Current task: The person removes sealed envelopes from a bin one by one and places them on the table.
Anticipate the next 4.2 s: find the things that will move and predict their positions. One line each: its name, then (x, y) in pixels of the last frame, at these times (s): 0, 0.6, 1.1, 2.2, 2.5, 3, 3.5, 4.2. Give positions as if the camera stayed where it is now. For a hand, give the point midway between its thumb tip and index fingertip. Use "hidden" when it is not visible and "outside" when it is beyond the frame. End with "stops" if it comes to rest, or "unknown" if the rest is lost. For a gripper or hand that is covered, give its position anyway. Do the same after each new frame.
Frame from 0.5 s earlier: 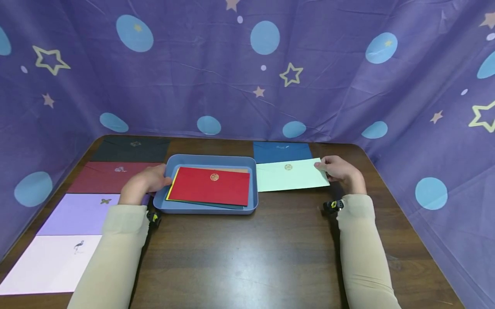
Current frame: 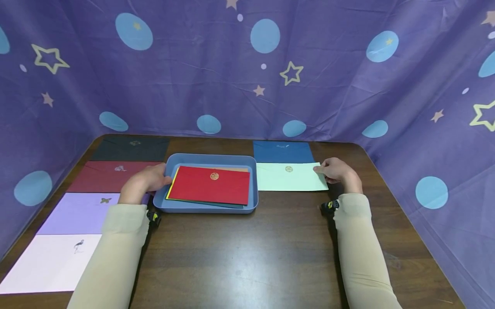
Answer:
right hand: (313, 171) (311, 172) (311, 172) (312, 173) (312, 167) (274, 153) (237, 174) (234, 181)

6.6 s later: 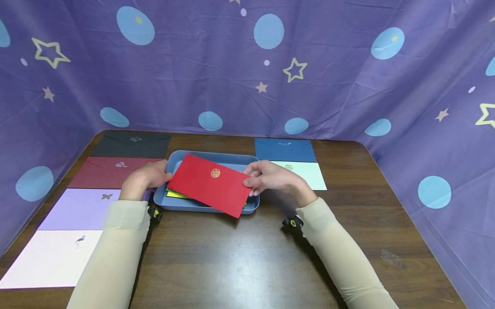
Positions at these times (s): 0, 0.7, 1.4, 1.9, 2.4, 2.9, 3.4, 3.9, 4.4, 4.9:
bright red envelope: (211, 185) (250, 168) (291, 179) (302, 192) (298, 202) (296, 208) stops
right hand: (238, 183) (279, 161) (313, 171) (322, 180) (317, 189) (317, 195) stops

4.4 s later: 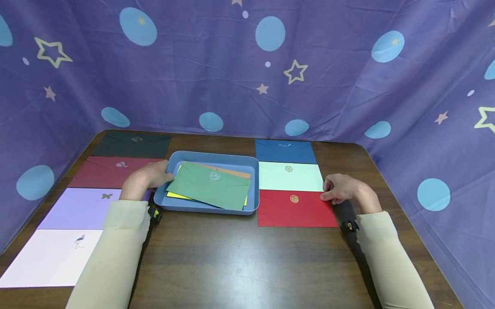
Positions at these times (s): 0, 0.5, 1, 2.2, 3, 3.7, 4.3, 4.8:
right hand: (318, 196) (318, 195) (316, 184) (241, 177) (234, 185) (234, 185) (235, 176) (234, 186)

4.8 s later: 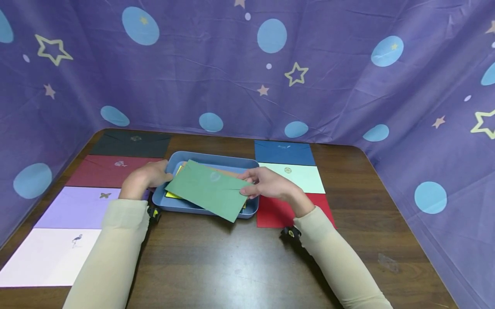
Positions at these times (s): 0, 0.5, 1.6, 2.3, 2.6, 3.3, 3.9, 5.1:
green envelope with silver emblem: (210, 189) (225, 178) (284, 220) (296, 244) (302, 250) (302, 253) stops
right hand: (234, 186) (256, 177) (308, 207) (322, 229) (325, 235) (326, 237) (326, 236) (307, 205)

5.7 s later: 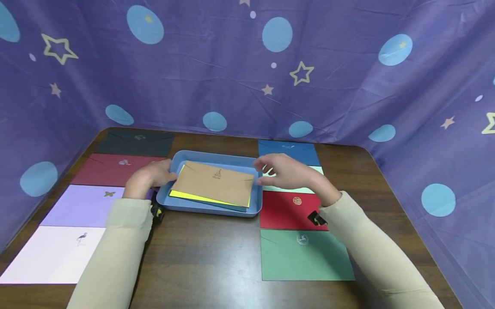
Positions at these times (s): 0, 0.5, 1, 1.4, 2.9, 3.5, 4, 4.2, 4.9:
tan kraft paper envelope: (213, 184) (213, 184) (212, 185) (212, 186) (216, 179) (245, 167) (308, 144) (328, 142) (343, 149)
right hand: (250, 175) (234, 179) (233, 181) (232, 183) (244, 178) (273, 159) (329, 138) (349, 137) unknown

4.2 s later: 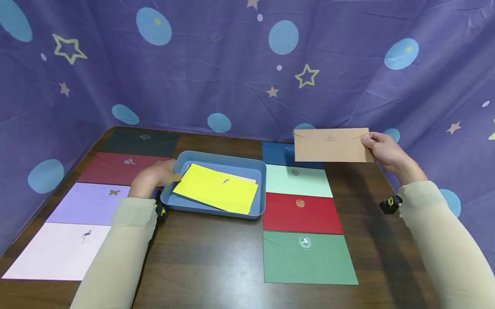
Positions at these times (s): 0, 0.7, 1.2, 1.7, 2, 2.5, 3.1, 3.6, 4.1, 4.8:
tan kraft paper envelope: (332, 145) (348, 152) (358, 157) (351, 162) stops

